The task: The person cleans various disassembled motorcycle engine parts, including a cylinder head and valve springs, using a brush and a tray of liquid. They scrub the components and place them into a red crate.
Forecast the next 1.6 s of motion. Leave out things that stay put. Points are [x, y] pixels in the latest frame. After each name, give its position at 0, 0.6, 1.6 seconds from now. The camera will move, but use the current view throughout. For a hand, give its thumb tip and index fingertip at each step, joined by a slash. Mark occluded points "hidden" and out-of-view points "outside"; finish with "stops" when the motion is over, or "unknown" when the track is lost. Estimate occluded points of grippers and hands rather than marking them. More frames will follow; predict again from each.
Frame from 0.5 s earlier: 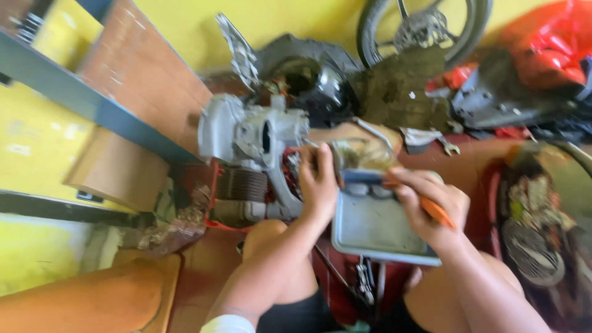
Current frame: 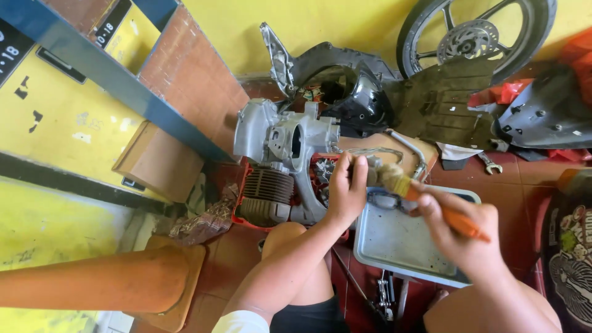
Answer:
orange-handled paintbrush: [435, 206] [419, 204] [436, 206]
small silver metal engine part: [371, 170] [350, 166] [340, 179]
left hand: [364, 161]/[361, 173] [326, 154]/[340, 154] [334, 183]/[332, 171]
right hand: [422, 199]/[419, 182] [404, 204]/[404, 187] [418, 192]/[413, 174]

